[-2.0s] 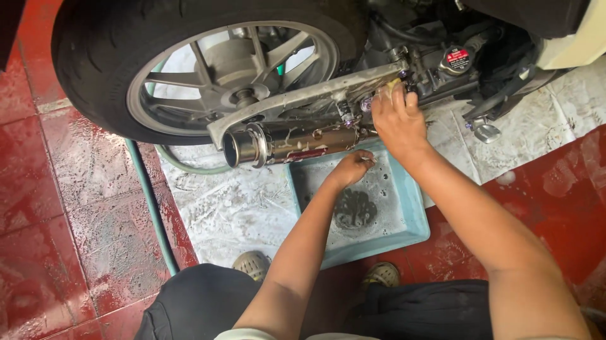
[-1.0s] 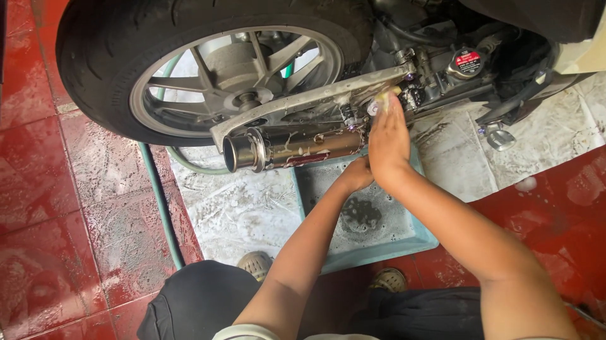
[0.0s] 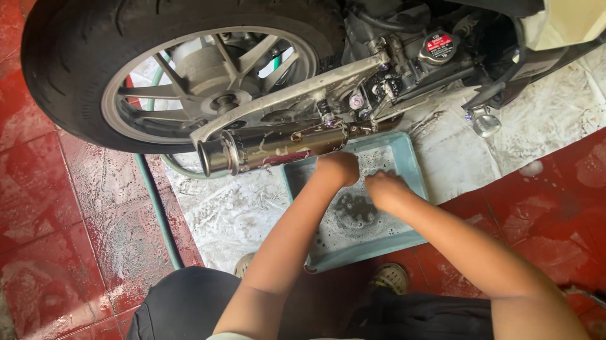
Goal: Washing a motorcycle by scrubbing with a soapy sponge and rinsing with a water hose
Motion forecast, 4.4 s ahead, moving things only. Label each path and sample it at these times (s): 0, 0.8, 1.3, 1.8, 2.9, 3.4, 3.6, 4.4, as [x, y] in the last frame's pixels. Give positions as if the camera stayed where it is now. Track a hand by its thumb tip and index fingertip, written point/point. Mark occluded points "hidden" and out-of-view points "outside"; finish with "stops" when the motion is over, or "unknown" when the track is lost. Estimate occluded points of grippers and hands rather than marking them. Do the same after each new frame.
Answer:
yellow soapy sponge: hidden [366, 186] [380, 34] [357, 30] [392, 23] [399, 29] [395, 31] [377, 124]
left hand: [349, 171]/[346, 170] [356, 80]/[354, 66] [365, 79]/[353, 49] [379, 76]/[362, 53] [378, 76]/[381, 34] [380, 76]/[379, 15] [380, 75]/[383, 24] [349, 106]/[366, 47]
right hand: [378, 192]/[368, 188] [367, 188]/[365, 185] [405, 34]/[398, 13] [392, 27]/[381, 8] [422, 126]/[416, 115] [401, 38]/[396, 27] [402, 42]/[398, 31] [392, 135]/[382, 115]

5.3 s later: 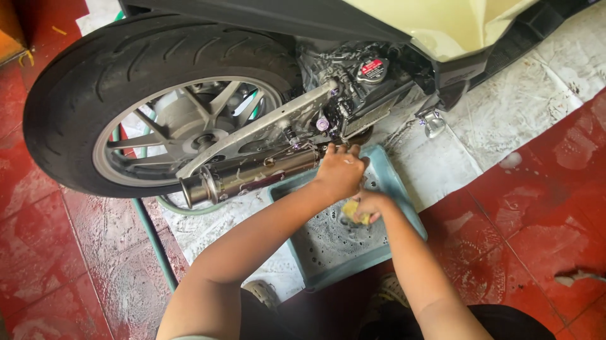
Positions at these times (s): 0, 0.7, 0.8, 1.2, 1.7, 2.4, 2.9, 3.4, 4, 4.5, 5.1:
yellow soapy sponge: [355, 211] [373, 136] [393, 115] [378, 89] [385, 110] [367, 210] [352, 214] [348, 204] stops
left hand: [358, 180]/[360, 163] [343, 106]/[345, 95] [339, 107]/[342, 85] [356, 122]/[359, 77] [354, 131]/[365, 97] [345, 212]/[347, 208] [337, 218]/[333, 215] [353, 259]/[350, 251] outside outside outside
right hand: [354, 222]/[354, 199] [385, 148]/[376, 117] [403, 130]/[406, 97] [378, 106]/[372, 87] [389, 120]/[392, 104] [366, 204]/[363, 198] [356, 204]/[354, 205] [371, 233]/[371, 223] outside outside outside

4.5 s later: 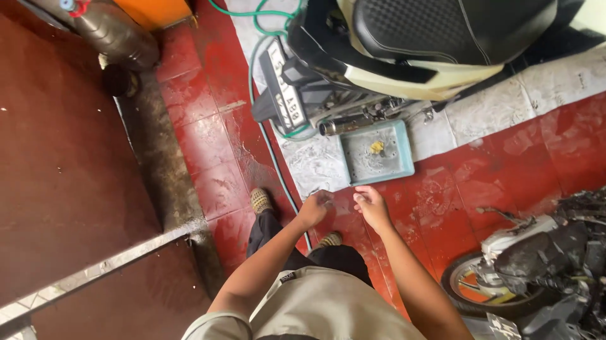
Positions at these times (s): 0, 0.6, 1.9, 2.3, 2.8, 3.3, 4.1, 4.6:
green water hose: [268, 146] [268, 146] [268, 146] [268, 146] [268, 146] [268, 146] [250, 60] [220, 43]
left hand: [333, 204]/[335, 197] [234, 121]/[236, 117] outside outside outside outside/[279, 2] [271, 17]/[266, 15] outside
right hand: [355, 196]/[356, 189] [241, 115]/[244, 109] outside/[232, 2] outside/[250, 2] outside/[276, 2] [285, 23]/[285, 29] [294, 35]/[285, 44] [287, 41]/[285, 38]

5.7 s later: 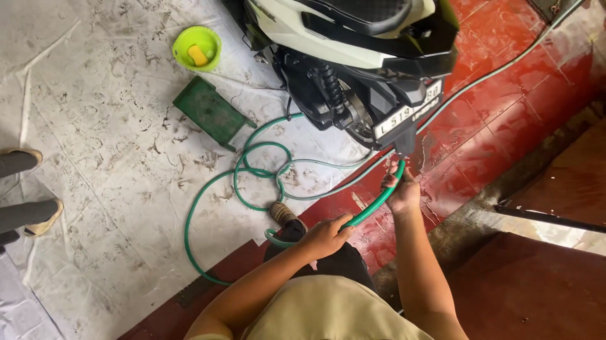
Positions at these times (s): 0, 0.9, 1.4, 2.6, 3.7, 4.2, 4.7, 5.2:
green water hose: [374, 204] [453, 237] [497, 183] outside outside outside outside outside
left hand: [350, 232]/[351, 220] [484, 177]/[484, 189] [519, 144]/[514, 154] outside outside/[593, 37] outside outside outside
right hand: [407, 166]/[397, 161] [484, 185]/[471, 192] [544, 139]/[532, 142] outside outside outside outside outside

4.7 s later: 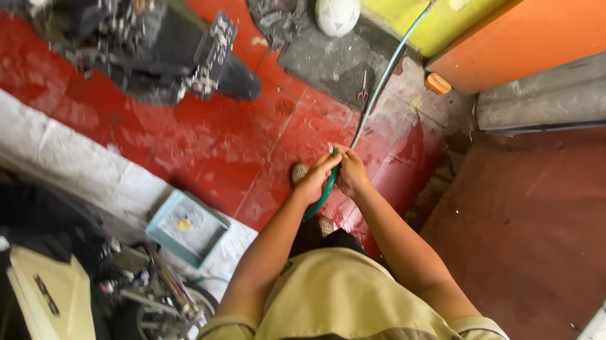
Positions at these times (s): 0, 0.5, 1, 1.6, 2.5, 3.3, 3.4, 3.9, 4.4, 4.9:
green water hose: [328, 187] [350, 98] [367, 41] [374, 38] [364, 40] [313, 88] [303, 101] [274, 182] [313, 259] [295, 317]
orange tap handle: hidden outside outside outside [433, 7] [429, 10] [429, 10] [429, 10] [429, 10] hidden
left hand: [341, 147]/[337, 156] [355, 90]/[353, 94] [369, 39]/[369, 49] [377, 35]/[374, 46] [369, 36]/[367, 47] [318, 92]/[322, 108] [309, 107]/[311, 119] [235, 158]/[248, 165] [256, 208]/[268, 203] [236, 280]/[253, 268]
right hand: [341, 147]/[336, 145] [361, 79]/[356, 76] [393, 39]/[390, 45] [423, 8]/[416, 5] [430, 27]/[433, 29] [317, 73]/[312, 71] [303, 85]/[297, 82] [250, 147]/[246, 151] [272, 224]/[271, 226] [256, 295]/[257, 292]

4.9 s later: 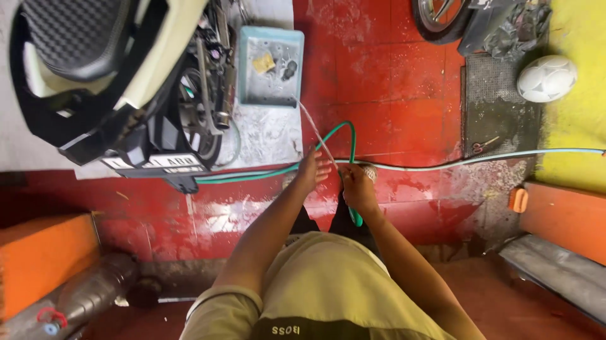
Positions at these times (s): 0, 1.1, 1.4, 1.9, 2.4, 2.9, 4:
green water hose: [355, 215] [239, 308] [182, 308] [70, 272] [59, 255] [62, 253] outside
left hand: [312, 144]/[320, 153] [272, 189]/[291, 196] [222, 189]/[244, 188] [89, 140]/[65, 115] [88, 137]/[68, 112] [90, 135]/[72, 111] [96, 135]/[85, 93]
right hand: [346, 170]/[343, 170] [267, 262]/[260, 259] [208, 262]/[203, 256] [72, 230]/[71, 223] [57, 220]/[58, 216] [62, 209]/[61, 203] outside

